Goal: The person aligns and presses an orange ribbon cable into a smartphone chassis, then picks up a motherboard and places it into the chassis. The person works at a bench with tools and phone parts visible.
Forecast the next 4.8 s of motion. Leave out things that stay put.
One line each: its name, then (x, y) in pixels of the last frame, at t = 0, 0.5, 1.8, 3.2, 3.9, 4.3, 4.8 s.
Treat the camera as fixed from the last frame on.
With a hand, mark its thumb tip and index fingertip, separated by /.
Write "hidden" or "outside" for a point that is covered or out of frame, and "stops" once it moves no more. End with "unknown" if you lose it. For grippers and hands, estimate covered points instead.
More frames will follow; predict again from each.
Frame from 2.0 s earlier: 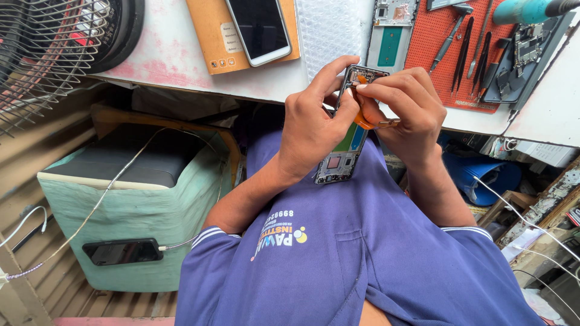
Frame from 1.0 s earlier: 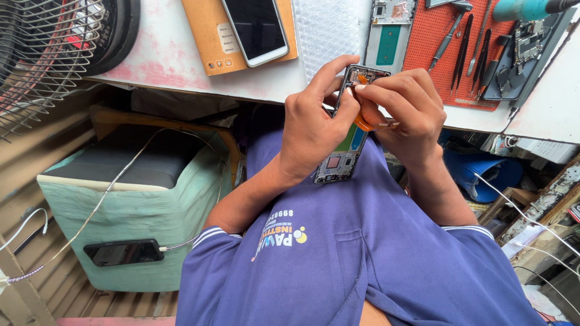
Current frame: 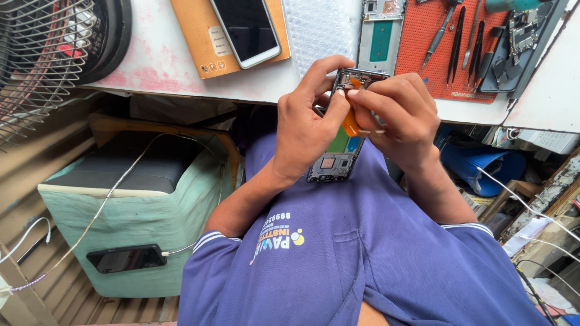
open smartphone chassis with blue and green interior: (343, 129) (353, 133) (355, 132) (357, 136) (356, 136) (360, 138) (359, 141)
orange ribbon cable: (352, 121) (356, 123) (363, 130) (364, 126) (360, 124) (360, 127) (362, 132)
left hand: (341, 92)/(347, 60) (347, 106)/(352, 71) (355, 100)/(360, 64) (357, 105)/(362, 70) (351, 104)/(356, 69) (353, 109)/(356, 75) (353, 114)/(358, 79)
right hand: (356, 104)/(358, 92) (369, 105)/(390, 66) (366, 106)/(384, 70) (371, 109)/(385, 105) (383, 106)/(398, 100) (367, 119)/(379, 113) (371, 116)/(383, 113)

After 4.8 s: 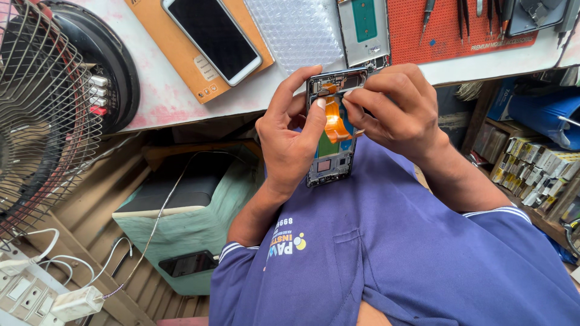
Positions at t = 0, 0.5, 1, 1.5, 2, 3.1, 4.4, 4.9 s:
right hand: (346, 99)/(353, 94) (344, 99)/(355, 93) (348, 102)/(353, 92) (343, 98)/(347, 93) (346, 100)/(343, 91) (346, 109)/(335, 91) (347, 95)/(356, 90) (360, 93)/(368, 86)

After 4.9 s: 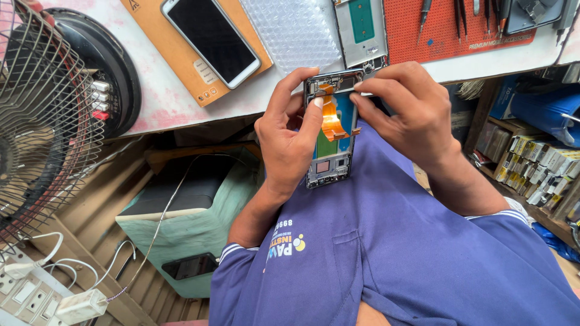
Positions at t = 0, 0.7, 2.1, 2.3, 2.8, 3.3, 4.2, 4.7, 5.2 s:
orange ribbon cable: (331, 120) (337, 122) (342, 125) (345, 132) (350, 142) (347, 138) (345, 135) (351, 142) (336, 126)
left hand: (318, 101)/(311, 70) (324, 105)/(318, 72) (326, 106)/(323, 74) (329, 107)/(324, 73) (331, 114)/(325, 70) (328, 113)/(323, 66) (321, 119)/(319, 63) (324, 122)/(324, 65) (315, 119)/(316, 63)
right hand: (358, 94)/(365, 87) (361, 97)/(369, 90) (347, 100)/(359, 94) (343, 98)/(358, 92) (341, 95)/(361, 92) (340, 93)/(358, 92) (332, 91)/(356, 87) (339, 94)/(363, 93) (333, 95)/(353, 86)

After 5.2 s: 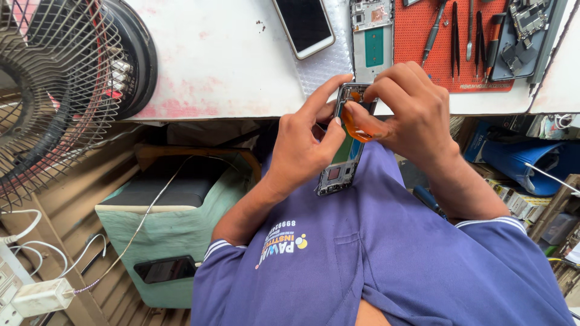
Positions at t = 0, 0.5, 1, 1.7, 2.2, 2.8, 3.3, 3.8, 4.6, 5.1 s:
open smartphone chassis with blue and green interior: (345, 141) (346, 140) (346, 139) (348, 139) (349, 140) (346, 137) (347, 135) (353, 134) stops
orange ribbon cable: (353, 130) (356, 132) (355, 129) (353, 127) (350, 124) (339, 129) (342, 128) (350, 128) stops
left hand: (336, 121)/(345, 72) (340, 121)/(348, 70) (339, 120)/(347, 69) (340, 109)/(345, 78) (336, 115)/(339, 85) (339, 108)/(331, 83) (345, 107)/(333, 82) (345, 111)/(339, 84) (346, 108)/(339, 83) (351, 108)/(338, 83)
right hand: (353, 104)/(372, 97) (354, 114)/(352, 100) (353, 104)/(363, 95) (356, 108)/(374, 88) (370, 108)/(380, 88) (370, 106)/(385, 83) (367, 106)/(382, 87) (360, 107)/(380, 85) (362, 111)/(372, 81) (361, 111)/(370, 81)

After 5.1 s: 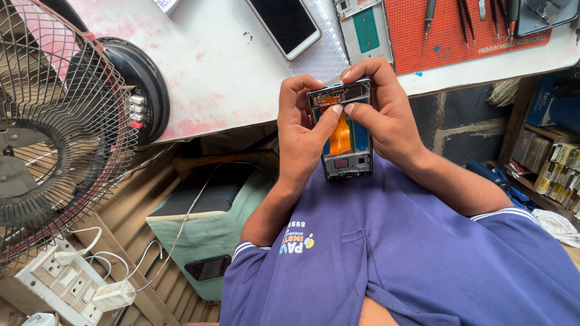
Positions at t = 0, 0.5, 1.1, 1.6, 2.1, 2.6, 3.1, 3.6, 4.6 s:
open smartphone chassis with blue and green interior: (343, 132) (344, 132) (344, 132) (344, 131) (341, 131) (334, 130) (335, 133) (336, 130) (334, 68)
orange ribbon cable: (340, 131) (339, 130) (342, 128) (341, 126) (338, 126) (325, 125) (317, 110) (316, 107) (323, 55)
left hand: (337, 108)/(318, 85) (336, 111)/(320, 83) (332, 108)/(321, 83) (331, 106)/(321, 82) (327, 110)/(317, 87) (324, 105)/(308, 70) (339, 98)/(333, 65) (334, 92)/(336, 65) (313, 52)/(304, 13)
right hand: (349, 109)/(352, 77) (350, 106)/(354, 77) (342, 110)/(353, 76) (341, 104)/(352, 75) (355, 100)/(346, 69) (354, 114)/(347, 67) (349, 115)/(341, 67) (349, 108)/(341, 61) (353, 47)/outside

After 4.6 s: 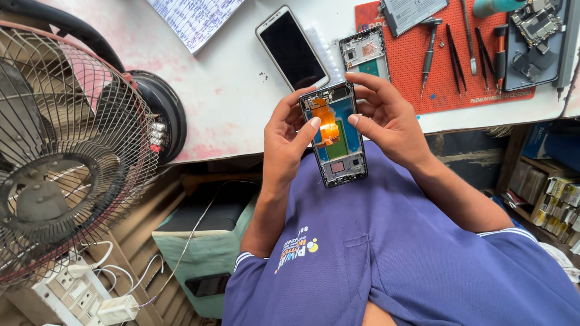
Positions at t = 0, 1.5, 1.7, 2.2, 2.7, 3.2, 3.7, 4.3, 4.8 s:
open smartphone chassis with blue and green interior: (334, 136) (348, 61) (349, 63) (350, 66) (348, 79) (341, 86) (340, 95) (340, 102) (331, 116)
orange ribbon cable: (326, 124) (352, 104) (352, 102) (347, 91) (347, 95) (341, 99) (340, 107) (343, 114) (336, 130)
left hand: (317, 122)/(312, 90) (331, 116)/(312, 82) (334, 117)/(314, 85) (338, 121)/(318, 93) (341, 117)/(319, 94) (337, 114)/(326, 90) (338, 119)/(327, 99) (335, 116)/(325, 96) (330, 107)/(326, 102)
right hand: (351, 121)/(350, 74) (341, 107)/(406, 25) (345, 103)/(405, 22) (346, 97)/(396, 14) (344, 102)/(383, 22) (345, 95)/(370, 30) (344, 99)/(366, 36) (346, 104)/(359, 64) (339, 113)/(343, 82)

